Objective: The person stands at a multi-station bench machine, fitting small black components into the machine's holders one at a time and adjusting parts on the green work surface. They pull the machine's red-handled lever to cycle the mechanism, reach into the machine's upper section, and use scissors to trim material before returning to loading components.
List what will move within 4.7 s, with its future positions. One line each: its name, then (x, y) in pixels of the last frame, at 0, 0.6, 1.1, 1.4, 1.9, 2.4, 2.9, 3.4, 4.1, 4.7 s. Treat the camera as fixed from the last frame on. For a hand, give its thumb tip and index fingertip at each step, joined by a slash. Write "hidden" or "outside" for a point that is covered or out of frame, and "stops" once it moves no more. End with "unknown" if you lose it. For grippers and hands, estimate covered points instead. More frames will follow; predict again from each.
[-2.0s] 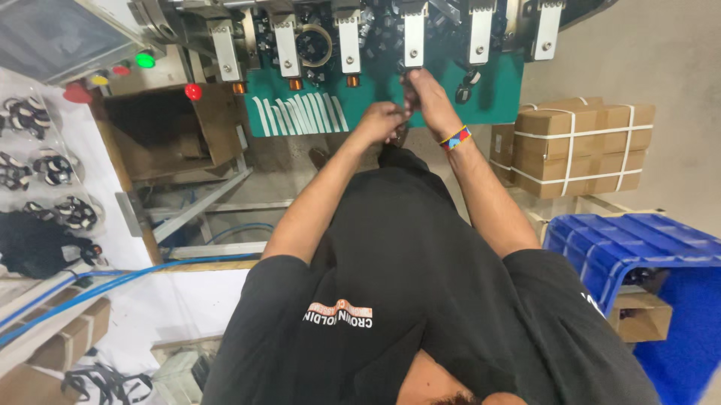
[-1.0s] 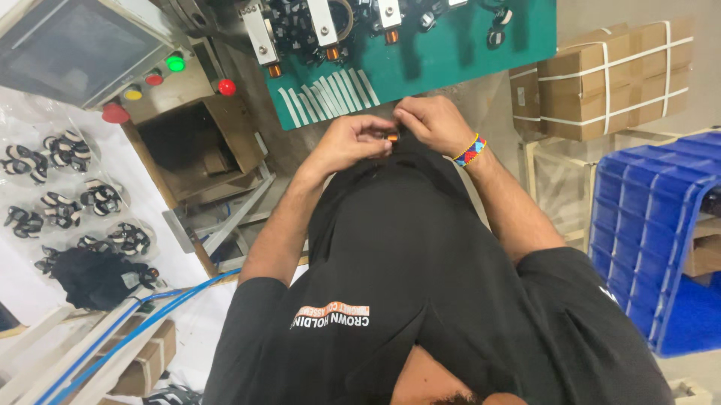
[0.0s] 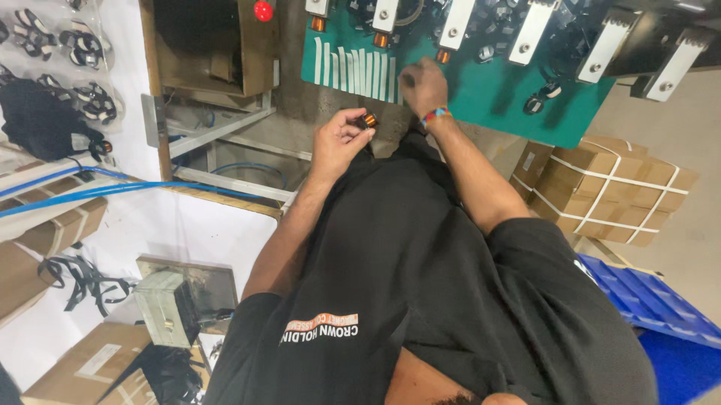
copper-wound black bobbin: (366, 120) (383, 130) (386, 125) (399, 132) (450, 141) (488, 124) (524, 108) stops
copper-wound black bobbin: (444, 55) (444, 55) (444, 55) (444, 55) (444, 55) (444, 55) (417, 105) (388, 128) (439, 101) (352, 117)
white tape strip: (400, 81) (388, 126) (390, 133) (395, 131) (452, 142) hidden hidden hidden hidden hidden
left hand: (370, 134)/(365, 111) (376, 141)/(385, 123) (377, 127)/(386, 119) (384, 131)/(402, 110) (448, 138)/(448, 111) (437, 61)/(442, 68) (389, 124)/(396, 96) (388, 139)/(398, 115) (423, 108)/(428, 90) (351, 128)/(345, 110)
right hand: (399, 74)/(400, 70) (389, 144)/(399, 130) (399, 143)/(399, 138) (410, 129)/(414, 115) (456, 155)/(462, 133) (478, 107)/(490, 94) (430, 98)/(418, 123) (405, 142)/(393, 155) (422, 151)/(415, 160) (395, 67)/(396, 52)

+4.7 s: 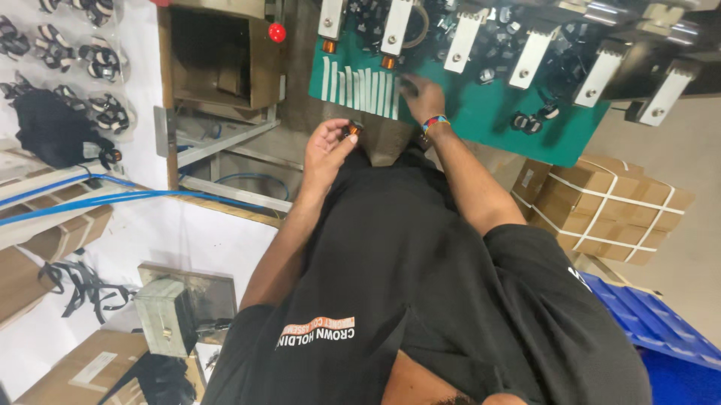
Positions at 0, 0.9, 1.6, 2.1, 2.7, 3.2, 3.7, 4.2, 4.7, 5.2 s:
copper-wound black bobbin: (354, 129) (393, 152) (415, 139) (452, 142) (502, 123) (509, 117) stops
copper-wound black bobbin: (389, 62) (389, 62) (389, 62) (389, 62) (389, 62) (389, 62) (378, 135) (415, 147) (435, 121) (354, 135)
white tape strip: (397, 97) (381, 180) (418, 139) (461, 145) hidden hidden hidden hidden hidden hidden
left hand: (353, 139)/(347, 121) (385, 157)/(402, 138) (399, 131)/(415, 128) (437, 158)/(452, 99) (406, 44)/(386, 19) (400, 76)/(404, 71) (368, 147)/(380, 122) (403, 145)/(418, 133) (426, 127)/(428, 111) (357, 147)/(352, 125)
right hand: (397, 81)/(398, 67) (398, 153)/(417, 126) (429, 138)/(428, 133) (461, 139)/(463, 132) (493, 125)/(501, 115) (404, 84)/(404, 67) (400, 121)/(397, 153) (432, 133)/(428, 141) (422, 155)/(417, 165) (385, 74)/(387, 70)

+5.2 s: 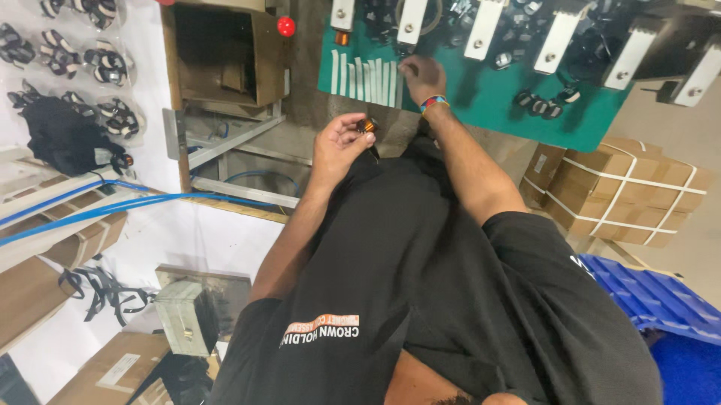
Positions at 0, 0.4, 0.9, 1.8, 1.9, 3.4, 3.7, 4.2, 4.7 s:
copper-wound black bobbin: (367, 126) (370, 118) (398, 121) (450, 144) (468, 129) (512, 102) stops
copper-wound black bobbin: (341, 38) (341, 38) (341, 38) (341, 38) (341, 38) (386, 112) (427, 137) (448, 107) (352, 119)
white tape strip: (400, 88) (371, 146) (401, 137) (447, 147) hidden hidden hidden hidden hidden
left hand: (369, 138)/(363, 116) (372, 135)/(373, 92) (391, 127)/(400, 107) (434, 147)/(442, 115) (427, 139)/(420, 104) (387, 118)/(395, 91) (412, 124)/(423, 114) (432, 114)/(431, 96) (355, 130)/(349, 108)
right hand: (394, 60)/(397, 56) (380, 122)/(382, 104) (411, 148)/(414, 146) (455, 149)/(461, 133) (461, 135)/(471, 121) (415, 108)/(400, 141) (444, 117)/(438, 132) (427, 147)/(426, 152) (386, 59)/(387, 53)

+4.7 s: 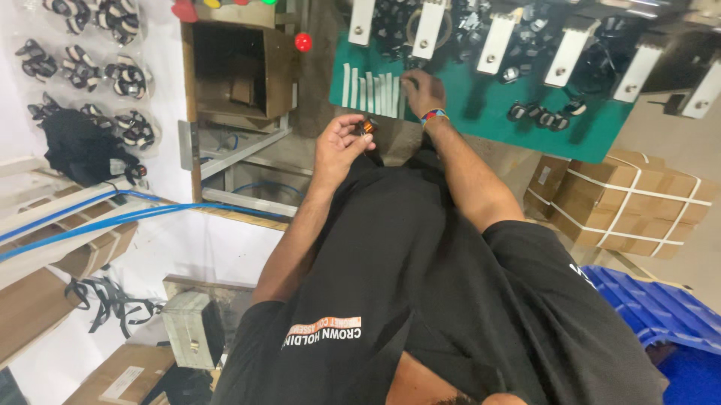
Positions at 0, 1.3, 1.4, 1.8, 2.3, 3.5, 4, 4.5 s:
copper-wound black bobbin: (366, 128) (422, 114) (442, 117) (497, 146) (506, 143) hidden hidden hidden
white tape strip: (402, 96) (428, 124) (442, 128) (493, 140) hidden hidden hidden hidden
left hand: (367, 139)/(361, 118) (416, 120)/(424, 99) (420, 116)/(429, 103) (465, 150)/(481, 120) (479, 149)/(474, 106) (456, 77)/(419, 28) (447, 66)/(456, 26) (438, 80)/(462, 95)
right hand: (396, 72)/(398, 65) (430, 143)/(428, 148) (449, 141)/(451, 140) (503, 130)/(504, 124) (497, 159)/(500, 141) (477, 196)/(480, 194) (482, 205)/(480, 204) (472, 147)/(479, 133)

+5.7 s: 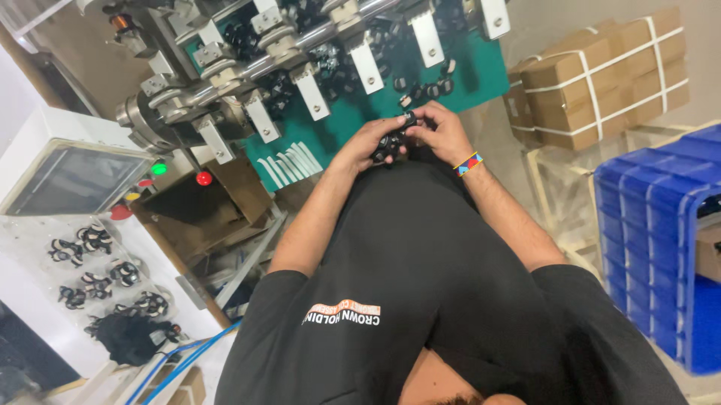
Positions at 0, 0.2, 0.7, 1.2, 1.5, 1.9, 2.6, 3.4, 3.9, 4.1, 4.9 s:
handful of black bobbins: (389, 144) (415, 135) (409, 141) (413, 144) (402, 145) (393, 145) (366, 147) (345, 141) (328, 172) hidden hidden
empty black bobbin: (411, 119) (466, 81) (489, 52) (492, 40) stops
empty black bobbin: hidden hidden hidden (430, 115) (434, 71) (431, 73) hidden hidden (439, 71) stops
empty black bobbin: hidden hidden hidden hidden hidden hidden hidden (334, 137) (329, 121) stops
left hand: (401, 117)/(411, 128) (415, 104)/(429, 113) (397, 109)/(416, 127) (403, 103)/(428, 125) (406, 123)/(411, 115) (392, 119)/(390, 122) (363, 134)/(360, 122) (357, 138)/(342, 117) (331, 151)/(335, 149) (349, 139)/(352, 143) (345, 157)/(331, 123)
right hand: (409, 132)/(412, 119) (454, 93)/(456, 85) (480, 46)/(472, 50) (421, 124)/(416, 107) (428, 78)/(427, 70) (431, 70)/(424, 75) (385, 90)/(383, 86) (361, 132)/(358, 124) (354, 116)/(359, 108) (356, 116)/(362, 108) (349, 151)/(345, 145)

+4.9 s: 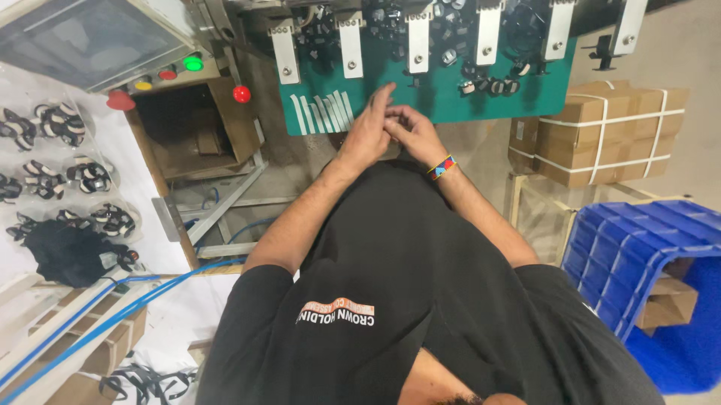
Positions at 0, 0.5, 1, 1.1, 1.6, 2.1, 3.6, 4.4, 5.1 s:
empty black bobbin: hidden (374, 107) (367, 85) (371, 85) (379, 78) (379, 78) hidden hidden hidden
empty black bobbin: hidden hidden hidden hidden (330, 108) (322, 86) hidden hidden hidden
lever with red ball knob: (241, 93) (241, 93) (241, 93) (241, 93) (241, 93) (244, 93) (239, 73) (235, 87) (234, 93)
left hand: (389, 125)/(392, 84) (377, 121)/(371, 99) (346, 53)/(323, 37) (341, 51)/(321, 32) (315, 100)/(324, 104) (249, 81)/(265, 82) (233, 52)/(251, 70) (164, 49)/(184, 31) (182, 59)/(192, 50)
right hand: (391, 120)/(385, 112) (386, 111)/(378, 108) (374, 90)/(368, 87) (377, 88)/(372, 87) (330, 113)/(329, 98) (321, 90)/(319, 90) unknown

